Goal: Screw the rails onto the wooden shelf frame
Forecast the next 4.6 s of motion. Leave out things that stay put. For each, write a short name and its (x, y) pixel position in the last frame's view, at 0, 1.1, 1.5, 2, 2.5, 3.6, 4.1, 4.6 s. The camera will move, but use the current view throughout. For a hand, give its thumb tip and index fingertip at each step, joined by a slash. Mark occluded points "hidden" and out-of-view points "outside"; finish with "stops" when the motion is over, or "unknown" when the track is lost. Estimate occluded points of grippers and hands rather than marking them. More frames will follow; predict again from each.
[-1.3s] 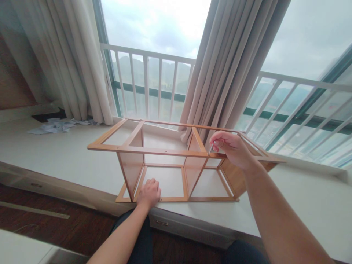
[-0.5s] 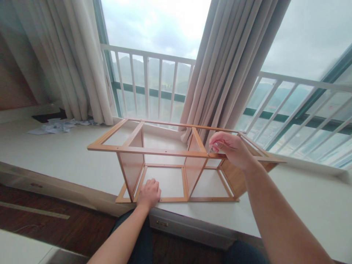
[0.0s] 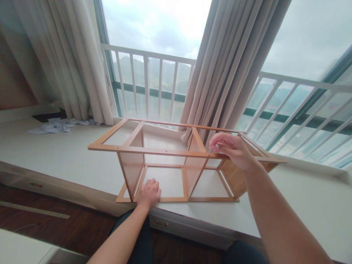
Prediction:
right hand: (213, 146)/(212, 147) (215, 145)/(213, 147) (212, 145)/(213, 147) (212, 144)/(214, 148) (212, 144)/(215, 148) (213, 144)/(214, 140) (213, 145)/(211, 145) (213, 147)/(210, 145)

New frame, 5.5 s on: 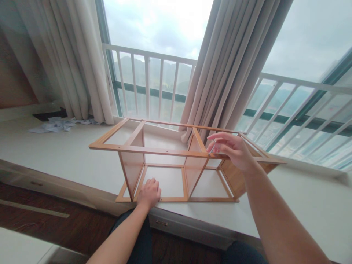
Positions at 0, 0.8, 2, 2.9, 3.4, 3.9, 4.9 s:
right hand: (214, 146)/(208, 141) (213, 143)/(209, 141) (212, 144)/(214, 144) (212, 144)/(216, 145) (213, 141)/(217, 146) (216, 142)/(217, 145) (214, 145)/(215, 147)

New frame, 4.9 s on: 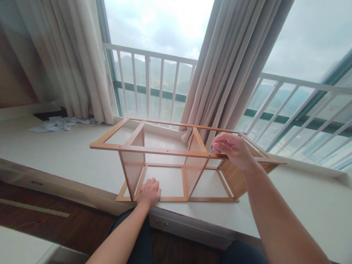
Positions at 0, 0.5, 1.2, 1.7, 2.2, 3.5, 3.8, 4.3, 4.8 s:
right hand: (214, 145)/(215, 147) (212, 144)/(217, 146) (212, 143)/(223, 149) (216, 145)/(218, 149) (219, 144)/(217, 148) (218, 143)/(212, 145) (218, 144)/(212, 145) (216, 147)/(215, 147) (217, 146)/(215, 147)

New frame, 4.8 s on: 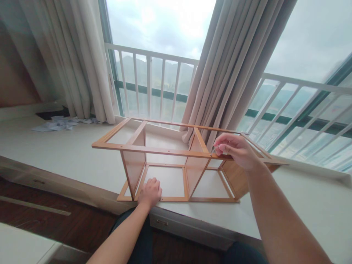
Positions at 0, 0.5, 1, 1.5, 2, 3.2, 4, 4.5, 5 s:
right hand: (219, 147)/(217, 147) (217, 146)/(216, 147) (214, 144)/(217, 147) (213, 143)/(217, 148) (212, 143)/(219, 148) (209, 141)/(218, 147) stops

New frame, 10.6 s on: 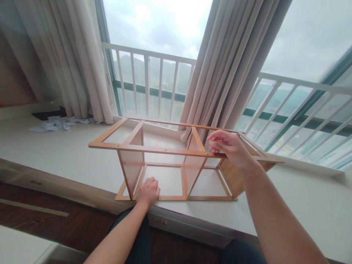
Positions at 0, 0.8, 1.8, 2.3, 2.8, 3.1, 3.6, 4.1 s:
right hand: (211, 144)/(209, 141) (211, 144)/(212, 143) (210, 143)/(213, 144) (211, 142)/(212, 146) (209, 142)/(212, 146) (209, 141)/(212, 146) (207, 142)/(216, 140) (208, 138)/(222, 149)

